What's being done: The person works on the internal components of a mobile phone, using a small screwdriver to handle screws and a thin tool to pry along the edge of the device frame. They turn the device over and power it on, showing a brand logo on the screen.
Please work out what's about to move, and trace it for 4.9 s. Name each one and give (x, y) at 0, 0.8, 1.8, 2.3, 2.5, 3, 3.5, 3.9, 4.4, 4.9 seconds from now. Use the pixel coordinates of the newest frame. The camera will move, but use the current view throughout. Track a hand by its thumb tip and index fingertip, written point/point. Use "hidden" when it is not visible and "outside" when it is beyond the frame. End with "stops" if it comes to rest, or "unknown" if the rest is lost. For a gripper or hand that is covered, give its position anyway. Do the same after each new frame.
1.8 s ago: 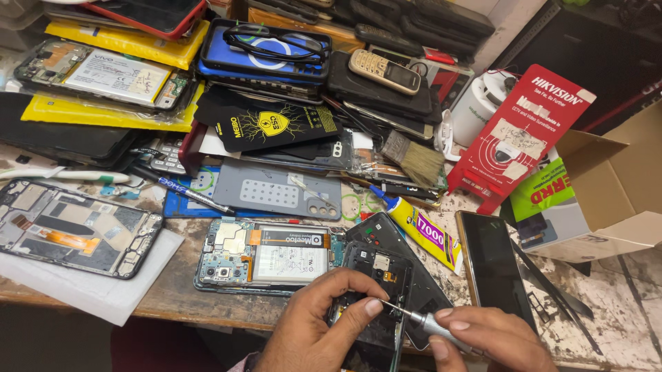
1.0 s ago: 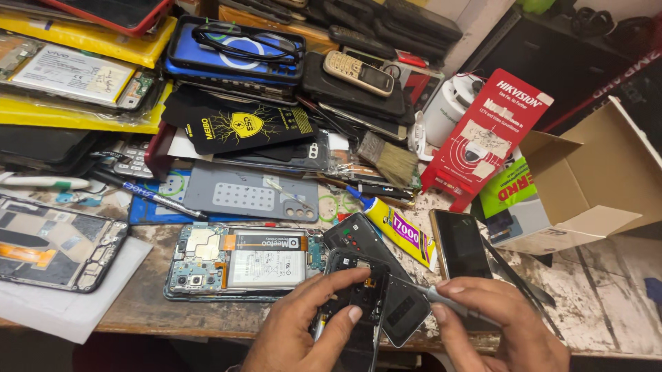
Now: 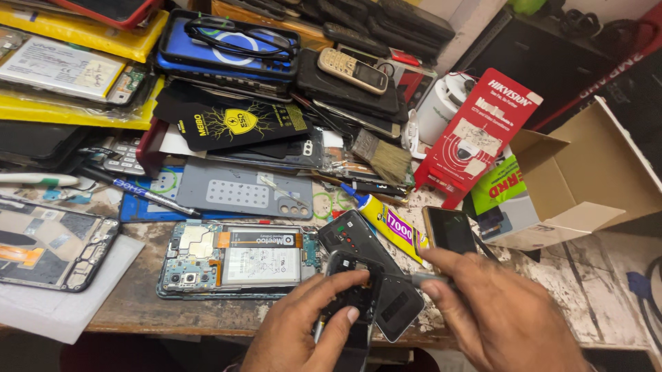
small silver screwdriver: (426, 279) (427, 278) (450, 280) (455, 298) (468, 308) (421, 329) (416, 329) (416, 331) (411, 286) (396, 277)
left hand: (349, 317)/(363, 277) (350, 313)/(359, 274) (350, 311)/(357, 268) (352, 307)/(362, 280) (355, 309)/(363, 284) (353, 309)/(354, 299) (349, 306)/(352, 301) (350, 307)/(353, 300) (346, 320)/(328, 236) (347, 322)/(333, 240)
right hand: (434, 293)/(433, 251) (430, 288)/(428, 258) (449, 291)/(461, 265) (449, 303)/(462, 286) (460, 309)/(487, 295) (416, 328)/(444, 319) (412, 330)/(440, 319) (412, 331)/(442, 322) (404, 291)/(422, 274) (387, 288)/(401, 256)

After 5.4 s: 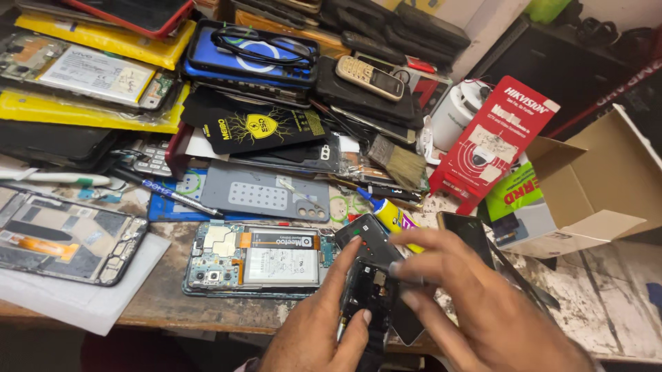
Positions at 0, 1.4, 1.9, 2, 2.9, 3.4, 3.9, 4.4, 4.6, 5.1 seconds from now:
small silver screwdriver: (410, 281) (417, 261) (458, 309) (455, 307) (451, 326) (447, 331) (454, 348) (435, 340) (429, 338) (435, 333)
left hand: (362, 317)/(349, 234) (363, 314)/(350, 234) (369, 307)/(378, 266) (371, 308)/(378, 272) (376, 315)/(375, 311) (373, 312)/(374, 303) (367, 307)/(377, 280) stops
right hand: (415, 307)/(413, 274) (416, 277)/(426, 249) (446, 309)/(474, 296) (444, 306)/(469, 294) (449, 320)/(488, 305) (436, 331)/(477, 313) (441, 343)/(479, 330) (422, 344)/(442, 327) (433, 351)/(434, 326) (442, 344)/(444, 316)

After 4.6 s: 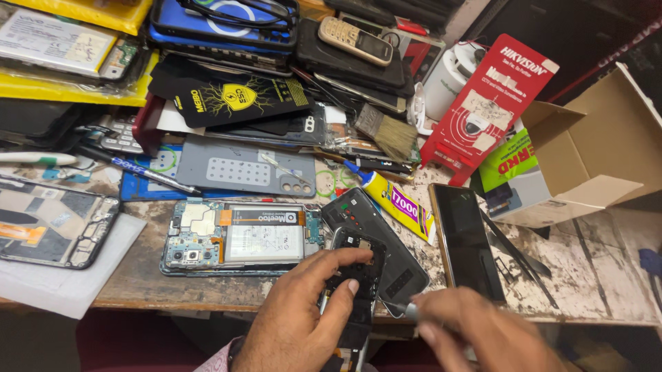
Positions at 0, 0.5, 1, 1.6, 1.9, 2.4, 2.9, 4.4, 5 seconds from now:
small silver screwdriver: (416, 312) (423, 307) (419, 313) (416, 311) (419, 311) (442, 279) (434, 274) (421, 311) (405, 314)
left hand: (349, 285)/(364, 255) (349, 287)/(361, 257) (348, 285)/(360, 254) (347, 284)/(359, 252) (347, 283)/(360, 250) (348, 281)/(356, 251) (349, 283)/(359, 261) (356, 289)/(355, 283) (349, 310)/(356, 232)
right hand: (420, 325)/(421, 300) (430, 318)/(431, 291) (435, 334)/(431, 318) (415, 321)/(419, 300) (418, 327)/(427, 300) (441, 284)/(460, 268) (431, 279)/(449, 261) (420, 313)/(451, 305) (405, 312)/(436, 307)

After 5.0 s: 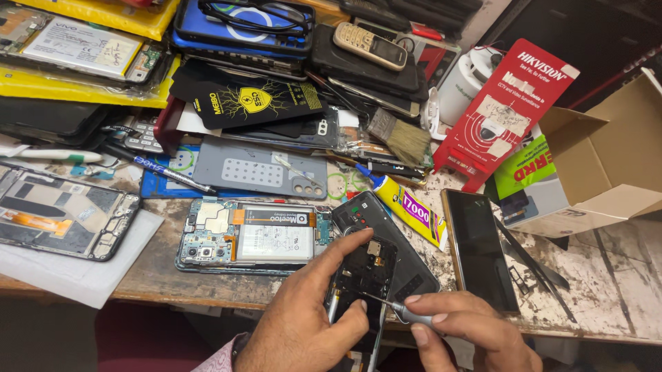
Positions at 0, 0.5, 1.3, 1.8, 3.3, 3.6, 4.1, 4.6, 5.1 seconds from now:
opened black smartphone: (359, 306) (358, 308) (362, 310) (361, 309) (340, 291) (342, 293) (347, 293) (350, 297) (353, 297)
small silver screwdriver: (416, 316) (411, 312) (407, 316) (397, 310) (457, 282) (448, 277) (456, 282) (432, 308) (430, 310)
left hand: (360, 309)/(368, 233) (361, 313)/(371, 235) (364, 315)/(374, 238) (361, 315)/(372, 238) (344, 286)/(331, 211) (355, 290)/(356, 241) (361, 286)/(365, 264) (365, 285)/(367, 277) (363, 286)/(368, 282)
right hand: (417, 314)/(448, 309) (415, 338)/(419, 297) (419, 348)/(398, 326) (410, 331)/(401, 317) (452, 286)/(467, 270) (441, 282)/(455, 264) (451, 287)/(469, 270) (425, 307)/(460, 292) (425, 309)/(460, 298)

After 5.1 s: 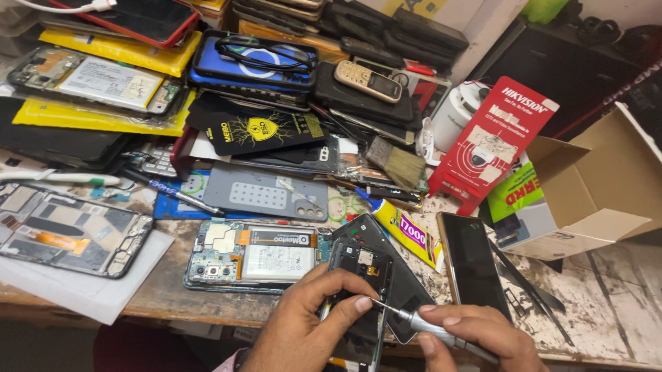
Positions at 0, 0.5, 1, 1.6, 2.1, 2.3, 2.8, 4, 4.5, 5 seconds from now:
small silver screwdriver: (430, 328) (455, 324) (437, 298) (412, 285) (412, 283) (426, 280) (415, 284) (455, 303) (440, 330) (428, 330)
left hand: (365, 304)/(369, 299) (366, 308)/(374, 303) (369, 310)/(369, 310) (370, 316)/(370, 314) (370, 316)/(368, 314) (368, 314)/(368, 312) (364, 313)/(365, 309) (356, 305)/(359, 302) (359, 302)/(367, 296) (358, 300)/(370, 292)
right hand: (426, 327)/(459, 316) (450, 320)/(487, 310) (430, 301)/(453, 289) (419, 309)/(420, 286) (422, 317)/(422, 294) (421, 294)/(426, 262) (427, 311)/(426, 290) (453, 303)/(481, 287) (435, 333)/(467, 323) (422, 331)/(454, 320)

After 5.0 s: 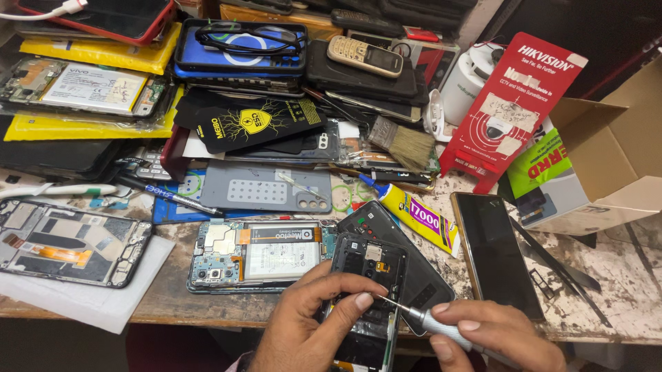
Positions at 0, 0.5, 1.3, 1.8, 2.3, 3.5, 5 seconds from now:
opened black smartphone: (364, 310) (365, 312) (366, 313) (368, 317) (366, 319) (371, 318) (327, 308)
small silver screwdriver: (443, 329) (440, 328) (486, 316) (422, 293) (399, 282) (417, 263) (449, 250)
left hand: (366, 301)/(378, 291) (367, 301)/(381, 299) (366, 320)/(345, 224) (365, 330)/(341, 224) (363, 330)/(342, 227) (370, 329)/(352, 230) (317, 319)/(293, 238)
right hand: (437, 329)/(470, 318) (433, 329)/(466, 314) (479, 318)/(510, 297) (415, 299)/(432, 278) (414, 327)/(410, 292) (415, 266)/(422, 232) (436, 250)/(436, 225)

